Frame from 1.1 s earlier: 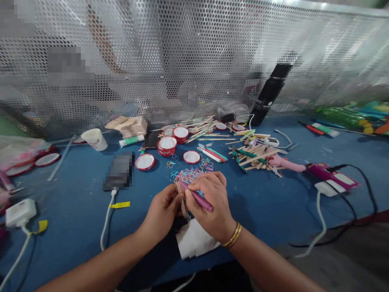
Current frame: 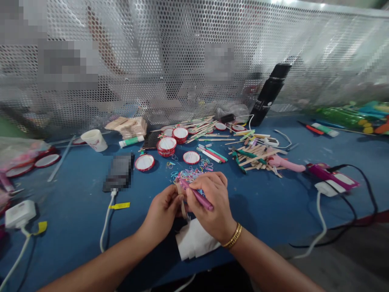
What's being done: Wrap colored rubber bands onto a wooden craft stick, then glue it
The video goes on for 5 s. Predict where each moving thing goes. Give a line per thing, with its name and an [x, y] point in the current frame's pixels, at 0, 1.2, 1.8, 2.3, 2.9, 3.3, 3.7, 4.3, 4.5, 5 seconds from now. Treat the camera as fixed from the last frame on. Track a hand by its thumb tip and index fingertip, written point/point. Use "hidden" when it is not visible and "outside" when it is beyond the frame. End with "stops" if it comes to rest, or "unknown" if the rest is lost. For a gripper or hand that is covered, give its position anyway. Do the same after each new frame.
wooden craft stick: [183, 203] [172, 191] [179, 196] stops
pink pen-shaped tool: [198, 195] [196, 180] [197, 186] [193, 187] [194, 185] [193, 186] stops
left hand: [189, 194]/[187, 198] [177, 182]/[178, 184] [186, 188]/[184, 188] stops
right hand: [191, 189]/[191, 192] [191, 180]/[185, 174] [191, 185]/[189, 183] [188, 186]/[186, 187] [188, 184]/[187, 185] [187, 185]/[185, 186] stops

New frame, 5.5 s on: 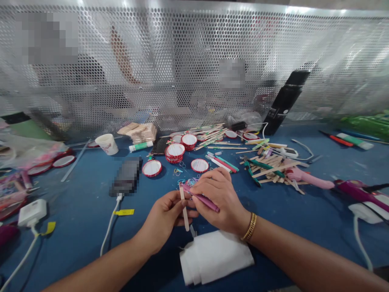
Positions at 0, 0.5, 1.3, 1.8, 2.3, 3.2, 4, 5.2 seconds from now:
pink pen-shaped tool: [201, 198] [201, 198] [202, 200] [203, 199] [202, 199] [206, 193] [206, 199] [210, 198]
right hand: [195, 198]/[192, 197] [195, 197]/[192, 197] [197, 197]/[195, 199] [197, 196]/[194, 198] [196, 198]/[193, 199] [200, 190]/[198, 192] [200, 195]/[197, 198] [200, 193]/[196, 194]

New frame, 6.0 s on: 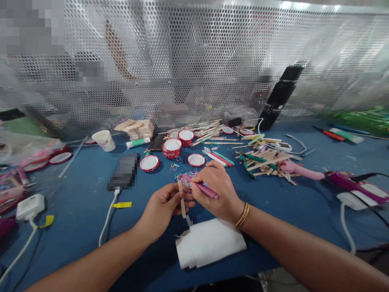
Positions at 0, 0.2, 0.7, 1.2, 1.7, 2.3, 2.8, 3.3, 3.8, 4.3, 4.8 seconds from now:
pink pen-shaped tool: [201, 187] [203, 187] [207, 196] [202, 196] [201, 193] [200, 193] [201, 190] [200, 192] stops
left hand: [190, 190]/[189, 191] [191, 190]/[188, 190] [194, 195]/[189, 190] [196, 199]/[190, 192] [192, 194]/[187, 191] stops
right hand: [194, 183]/[195, 188] [196, 185]/[196, 188] [198, 192]/[201, 197] [196, 192]/[198, 199] [194, 189]/[196, 195] stops

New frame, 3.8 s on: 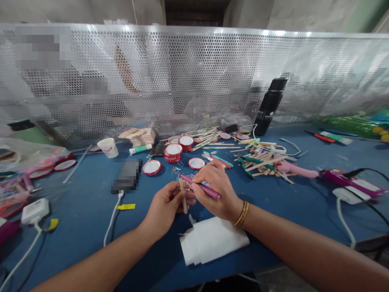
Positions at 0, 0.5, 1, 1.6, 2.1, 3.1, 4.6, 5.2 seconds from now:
wooden craft stick: [183, 195] [183, 194] [183, 195] [183, 195] [182, 194] [182, 195] [187, 181] [186, 181]
pink pen-shaped tool: [202, 187] [202, 186] [202, 188] [203, 189] [203, 186] [202, 187] [203, 177] [204, 176]
left hand: [192, 189]/[189, 188] [192, 189]/[189, 188] [192, 189]/[189, 190] [192, 189]/[188, 190] [192, 189]/[188, 190] [191, 189]/[188, 189] [195, 176]/[192, 177] [196, 177]/[193, 179]
right hand: [196, 183]/[197, 187] [196, 183]/[197, 188] [196, 184]/[197, 189] [196, 184]/[197, 189] [196, 184]/[198, 189] [194, 183]/[196, 188] [198, 175]/[198, 177] [198, 174]/[199, 177]

